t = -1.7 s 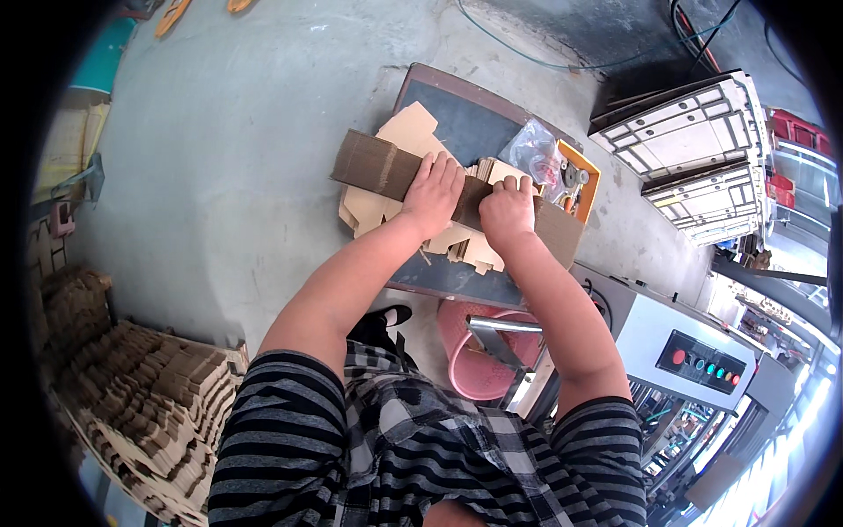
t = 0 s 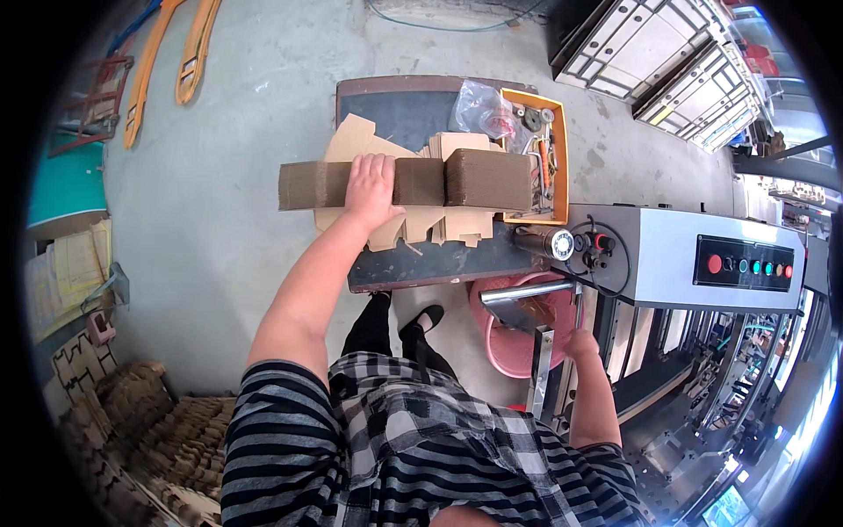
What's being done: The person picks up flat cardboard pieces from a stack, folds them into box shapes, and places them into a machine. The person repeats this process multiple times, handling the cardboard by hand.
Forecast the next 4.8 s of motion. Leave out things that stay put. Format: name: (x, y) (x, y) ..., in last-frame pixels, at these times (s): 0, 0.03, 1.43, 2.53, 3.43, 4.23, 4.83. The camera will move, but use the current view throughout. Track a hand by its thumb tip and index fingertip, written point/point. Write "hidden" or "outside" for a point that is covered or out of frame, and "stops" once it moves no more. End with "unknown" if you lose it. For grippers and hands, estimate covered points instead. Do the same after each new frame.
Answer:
stack of flat cardboard blanks: hidden hidden outside (608, 518) (621, 491) (628, 504) (625, 483)
right hand: (567, 330)/(571, 330) (571, 324)/(575, 324) outside/(649, 522) outside/(596, 517) (627, 497)/(620, 482) outside (588, 525)/(581, 525)

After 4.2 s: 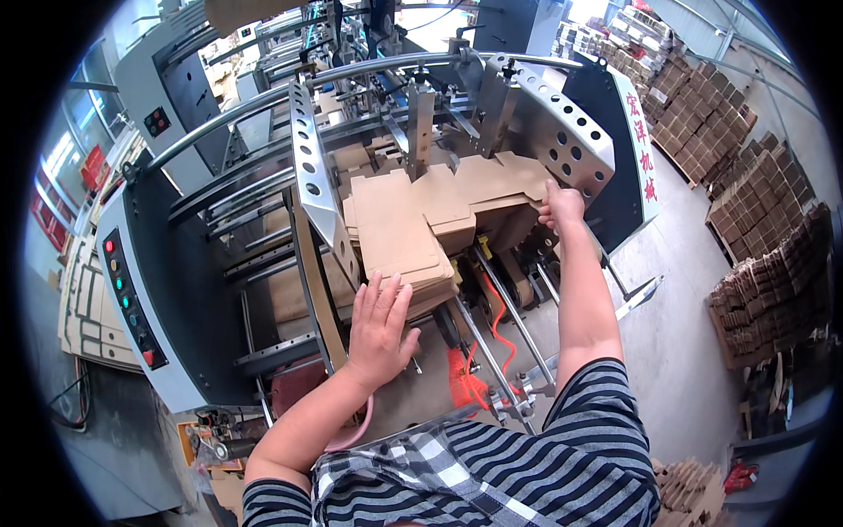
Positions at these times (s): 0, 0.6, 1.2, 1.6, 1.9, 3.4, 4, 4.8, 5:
left hand: (412, 333)/(409, 290) (426, 325)/(425, 310) (431, 347)/(431, 327) (427, 318)/(426, 297) (425, 305)/(423, 297) (408, 306)/(393, 281) (417, 319)/(391, 276) (419, 342)/(380, 295) (414, 340)/(379, 293)
right hand: (550, 189)/(545, 203) (541, 224)/(548, 232) (549, 190)/(546, 201) (540, 195)/(542, 199) (532, 215)/(537, 219) (430, 257)/(452, 267) (437, 260)/(429, 252) (432, 292)/(434, 256) (430, 296)/(436, 261)

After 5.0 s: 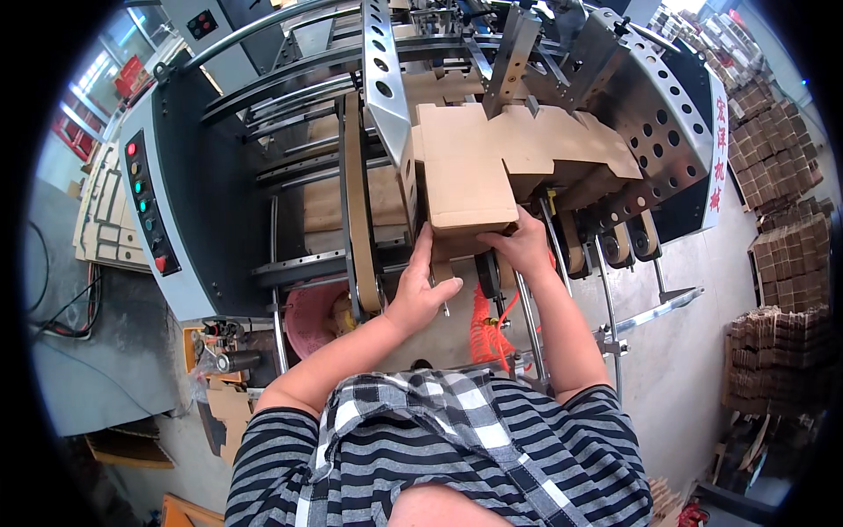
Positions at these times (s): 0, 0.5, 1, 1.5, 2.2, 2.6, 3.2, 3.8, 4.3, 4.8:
left hand: (457, 284)/(429, 223) (435, 271)/(435, 246) (454, 254)/(456, 240) (468, 239)/(472, 221) (468, 256)/(467, 234) (476, 251)/(477, 241) (478, 272)/(478, 256) (447, 271)/(422, 222) (448, 259)/(416, 215) (465, 269)/(440, 218)
right hand: (483, 238)/(497, 202) (473, 243)/(475, 246) (481, 235)/(487, 238) (513, 189)/(514, 190) (586, 203)/(585, 202) (600, 192)/(604, 193) (605, 182)/(609, 184) (592, 187)/(596, 187) (570, 165)/(568, 167) (494, 232)/(501, 219)

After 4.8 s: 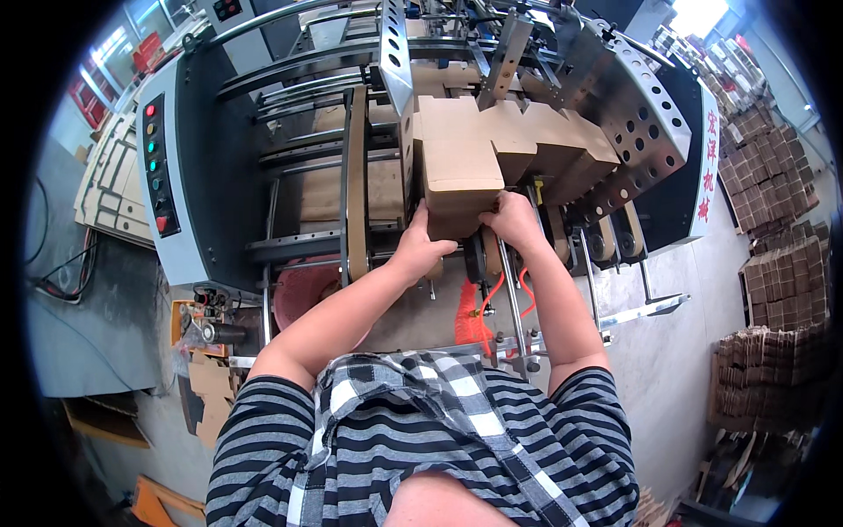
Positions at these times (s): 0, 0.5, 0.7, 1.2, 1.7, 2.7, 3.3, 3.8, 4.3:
stack of flat cardboard blanks: (494, 145) (496, 144) (497, 145) (495, 144) (495, 154) (491, 175) stops
left hand: (452, 245)/(432, 198) (447, 246)/(432, 199) (452, 249)/(436, 198) (434, 249)/(429, 223) (458, 251)/(462, 229) (358, 330)/(364, 337) (304, 415)/(302, 426) (295, 429)/(302, 424) (262, 372)/(277, 361)
right hand: (482, 216)/(490, 205) (474, 223)/(480, 212) (475, 222)/(481, 209) (513, 179)/(515, 182) (586, 189)/(586, 187) (559, 158)/(557, 169) (353, 395)/(364, 391) (339, 403)/(337, 396) (373, 370)/(372, 361)

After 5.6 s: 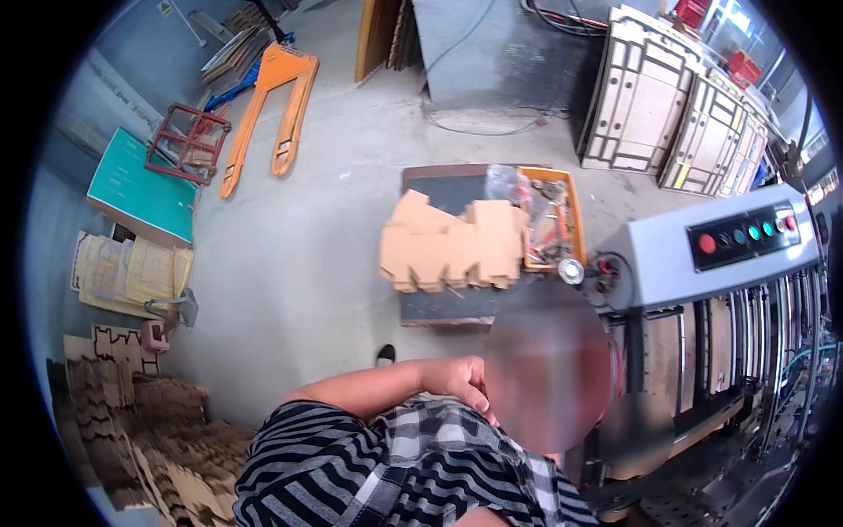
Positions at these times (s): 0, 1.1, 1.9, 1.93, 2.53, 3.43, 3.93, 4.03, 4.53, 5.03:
left hand: (484, 412)/(500, 411) (276, 172)/(275, 174) (497, 82)/(506, 87) (498, 80)/(506, 84) (665, 131)/(668, 135) (720, 208)/(718, 213) (708, 210)/(706, 215) (707, 211)/(704, 216) (708, 205)/(704, 209) (644, 138)/(640, 141)
right hand: (511, 439)/(511, 435) (418, 210)/(434, 212) (490, 187)/(495, 201) (507, 185)/(512, 200) (592, 199)/(589, 211) (694, 208)/(689, 220) (711, 204)/(706, 211) (707, 205)/(701, 211) (717, 190)/(712, 203) (622, 100)/(611, 103)

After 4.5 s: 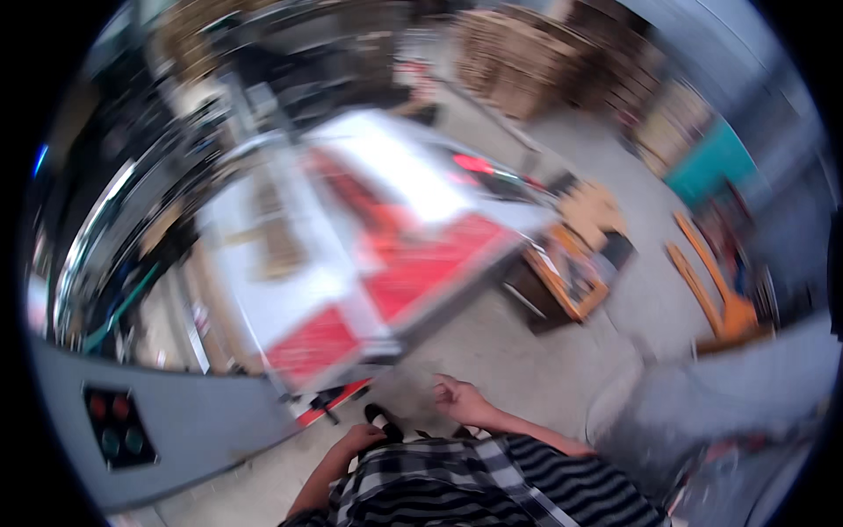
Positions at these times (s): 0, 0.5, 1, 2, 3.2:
left hand: (386, 439)/(385, 437) (558, 396)/(553, 397) (659, 340)/(658, 345) (655, 187)/(651, 192) (592, 69)/(588, 69)
right hand: (437, 405)/(436, 381) (606, 407)/(608, 396) (667, 389)/(666, 387) (687, 172)/(686, 171) (607, 83)/(604, 85)

